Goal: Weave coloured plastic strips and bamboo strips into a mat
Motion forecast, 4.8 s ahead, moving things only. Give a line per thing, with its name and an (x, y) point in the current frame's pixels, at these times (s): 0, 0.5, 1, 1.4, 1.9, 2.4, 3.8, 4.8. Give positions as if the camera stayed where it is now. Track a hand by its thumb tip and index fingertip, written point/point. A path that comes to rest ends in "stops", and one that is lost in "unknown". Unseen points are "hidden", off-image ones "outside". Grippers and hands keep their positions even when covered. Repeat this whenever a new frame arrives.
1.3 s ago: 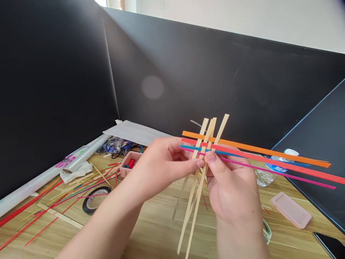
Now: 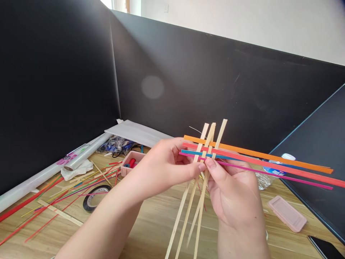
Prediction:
woven lattice of bamboo and coloured strips: (208, 152) (206, 151) (208, 149) (208, 148) (208, 149) (209, 149) (213, 145) (210, 146)
left hand: (209, 169)/(207, 162) (192, 136)/(185, 146) (211, 157)/(207, 154) (207, 155)/(208, 153) (209, 161)/(210, 159) (208, 157)/(211, 157) (211, 158)/(201, 160) (211, 163)/(208, 153)
right hand: (205, 155)/(203, 148) (203, 154)/(203, 146) (208, 151)/(208, 145) (205, 153)/(204, 145) (204, 156)/(207, 149) (203, 156)/(202, 148) (210, 150)/(207, 146) (208, 152)/(204, 146)

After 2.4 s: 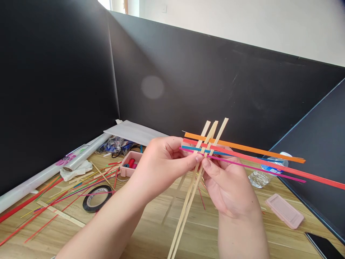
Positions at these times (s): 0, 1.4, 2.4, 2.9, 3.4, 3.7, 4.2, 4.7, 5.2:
left hand: (205, 156)/(208, 156) (208, 157)/(198, 159) (208, 162)/(206, 153) (206, 162)/(205, 155) (205, 165)/(204, 155) (205, 165)/(203, 156) (200, 149)/(195, 154) (199, 151)/(194, 156) (204, 153)/(199, 154)
right hand: (200, 155)/(199, 147) (207, 149)/(204, 145) (205, 151)/(202, 146) (203, 152)/(201, 147) (202, 152)/(199, 148) (201, 151)/(199, 148) (207, 148)/(202, 144) (202, 150)/(200, 147) (206, 149)/(206, 146)

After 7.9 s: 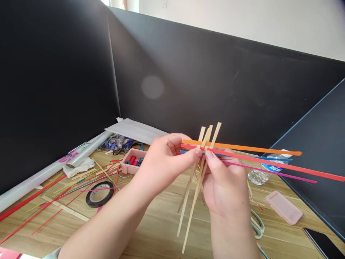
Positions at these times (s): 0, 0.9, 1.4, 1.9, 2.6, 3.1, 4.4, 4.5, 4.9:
woven lattice of bamboo and coloured strips: (205, 150) (202, 151) (201, 148) (200, 150) (201, 150) (200, 151) (196, 141) (195, 139) (188, 132)
left hand: (203, 148)/(201, 153) (201, 151)/(199, 154) (203, 150)/(197, 151) (200, 153)/(196, 156) (202, 152)/(198, 151) (204, 153)/(195, 157) (199, 143)/(197, 141) (199, 140)/(196, 140) (185, 126)/(181, 128)
right hand: (204, 147)/(203, 144) (200, 149)/(201, 144) (203, 147)/(204, 146) (200, 149)/(201, 148) (206, 149)/(203, 148) (203, 147)/(201, 145) (197, 146)/(197, 146) (198, 144)/(199, 145) (191, 152)/(189, 155)

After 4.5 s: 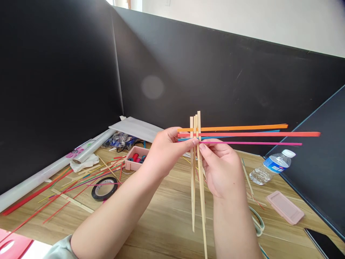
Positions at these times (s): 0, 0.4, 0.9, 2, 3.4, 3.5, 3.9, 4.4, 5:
woven lattice of bamboo and coloured strips: (197, 137) (190, 130) (183, 127) (199, 137) (209, 138) (212, 139) (218, 145) (222, 148) (227, 148)
left hand: (200, 138)/(198, 138) (187, 124)/(183, 126) (176, 118)/(173, 123) (194, 129)/(193, 137) (195, 132)/(193, 136) (200, 139)/(197, 142) (207, 143)/(204, 146) (205, 146)/(202, 152) (208, 142)/(202, 148)
right hand: (199, 142)/(200, 142) (192, 150)/(190, 152) (215, 138)/(220, 132) (208, 133)/(208, 136) (231, 133)/(231, 134) (236, 134)/(235, 135) (211, 143)/(216, 141) (210, 148)/(216, 144) (214, 144)/(216, 144)

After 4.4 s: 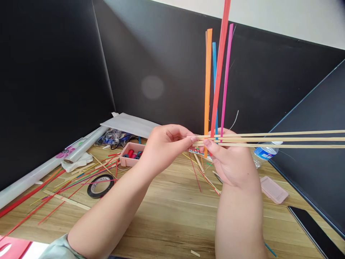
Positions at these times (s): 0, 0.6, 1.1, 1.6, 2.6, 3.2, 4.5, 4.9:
woven lattice of bamboo and coloured strips: (213, 139) (218, 138) (215, 139) (208, 140) (202, 140) (192, 128) (186, 137) (193, 137)
left hand: (197, 137)/(194, 143) (200, 133)/(195, 139) (199, 133)/(194, 139) (200, 134)/(193, 144) (202, 140)/(194, 144) (194, 127)/(184, 132) (187, 124)/(183, 127) (190, 129)/(187, 132)
right hand: (201, 139)/(208, 135) (206, 134)/(207, 135) (202, 135)/(206, 134) (198, 137)/(202, 136) (225, 129)/(224, 134) (203, 133)/(208, 133) (193, 135)/(194, 137) (200, 134)/(203, 135)

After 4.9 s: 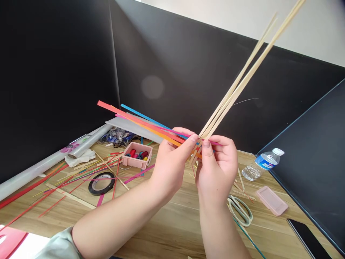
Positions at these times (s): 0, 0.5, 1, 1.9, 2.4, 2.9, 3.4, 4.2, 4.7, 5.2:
woven lattice of bamboo and coloured strips: (199, 142) (196, 146) (198, 145) (184, 220) stops
left hand: (198, 134)/(194, 137) (192, 136)/(190, 141) (192, 131)/(190, 136) (168, 241)/(174, 228) (181, 237)/(186, 225) (180, 234)/(186, 222) stops
right hand: (206, 140)/(209, 141) (205, 143)/(206, 145) (208, 138)/(209, 141) (191, 229)/(187, 222) (187, 230)/(186, 219) (187, 231)/(187, 218) (187, 231)/(187, 219) (192, 231)/(186, 214) (190, 228)/(186, 212) (190, 229)/(186, 214)

